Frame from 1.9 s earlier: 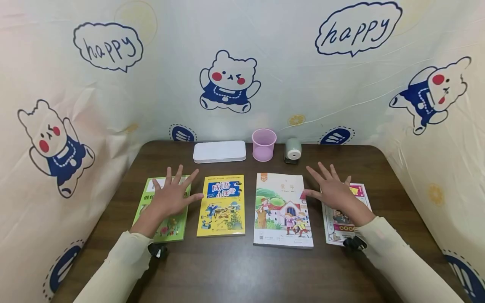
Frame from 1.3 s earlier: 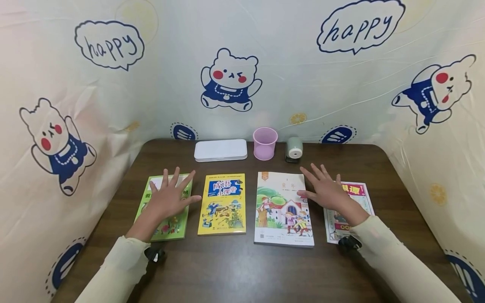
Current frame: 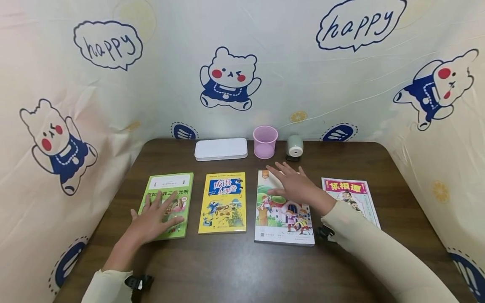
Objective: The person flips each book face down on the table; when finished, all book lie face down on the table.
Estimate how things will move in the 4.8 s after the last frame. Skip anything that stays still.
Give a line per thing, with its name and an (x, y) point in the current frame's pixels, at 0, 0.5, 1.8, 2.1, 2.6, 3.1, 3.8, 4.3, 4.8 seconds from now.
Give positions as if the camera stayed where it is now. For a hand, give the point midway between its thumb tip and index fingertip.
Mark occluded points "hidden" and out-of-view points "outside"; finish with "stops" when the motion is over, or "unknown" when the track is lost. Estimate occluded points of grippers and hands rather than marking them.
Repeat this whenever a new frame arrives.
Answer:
left hand: (171, 204) (159, 212) (137, 227) (136, 226) (136, 225) (136, 225) (135, 225) (132, 221) (127, 216)

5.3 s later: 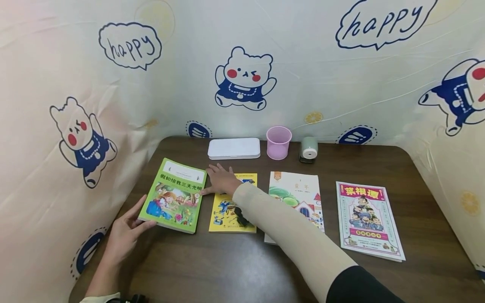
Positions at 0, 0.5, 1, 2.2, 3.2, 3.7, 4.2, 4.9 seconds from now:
green book: (174, 196) (175, 193) (179, 191) (175, 191) (180, 191) (184, 195) (186, 199) (186, 202)
left hand: (143, 207) (146, 206) (154, 205) (158, 209) (169, 214) (175, 215) (177, 220) (180, 222)
right hand: (196, 181) (187, 172) (173, 159) (170, 154) (183, 161) (191, 165) (195, 171) (199, 177)

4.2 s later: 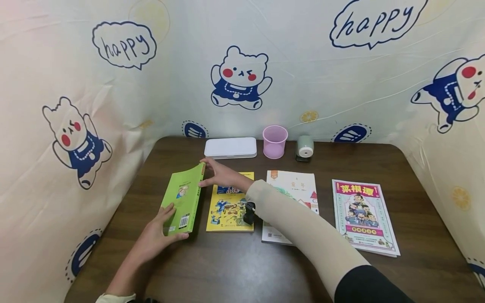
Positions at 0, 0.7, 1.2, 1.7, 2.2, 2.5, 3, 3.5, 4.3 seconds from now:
right hand: (192, 171) (195, 176) (196, 177) (198, 177) (199, 178) (199, 178) (204, 178) (213, 177) (231, 178)

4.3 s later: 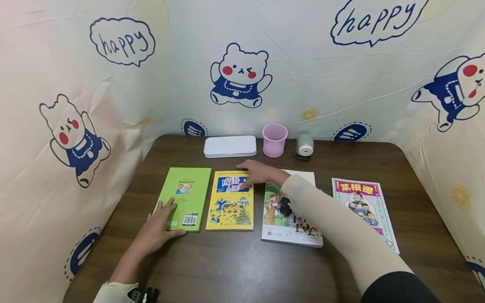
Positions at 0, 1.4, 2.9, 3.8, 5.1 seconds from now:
right hand: (230, 177) (240, 177) stops

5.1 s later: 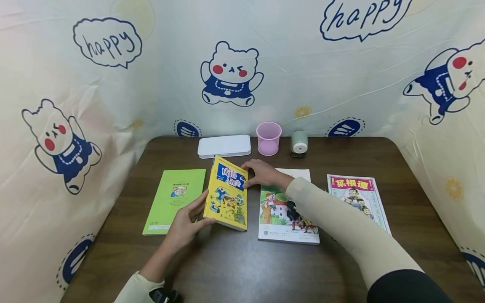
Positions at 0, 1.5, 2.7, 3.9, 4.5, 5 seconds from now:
left hand: (205, 202) (210, 207) (218, 217) (216, 218) (212, 219) (211, 219)
right hand: (234, 178) (211, 155) (223, 158) (241, 169) (241, 174) (240, 177)

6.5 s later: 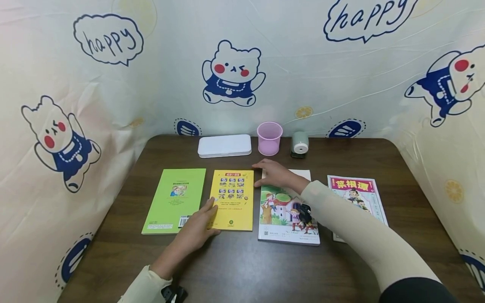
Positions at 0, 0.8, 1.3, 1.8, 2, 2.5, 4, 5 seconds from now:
right hand: (246, 175) (263, 174) (274, 175) (285, 175) (288, 176) (296, 176) stops

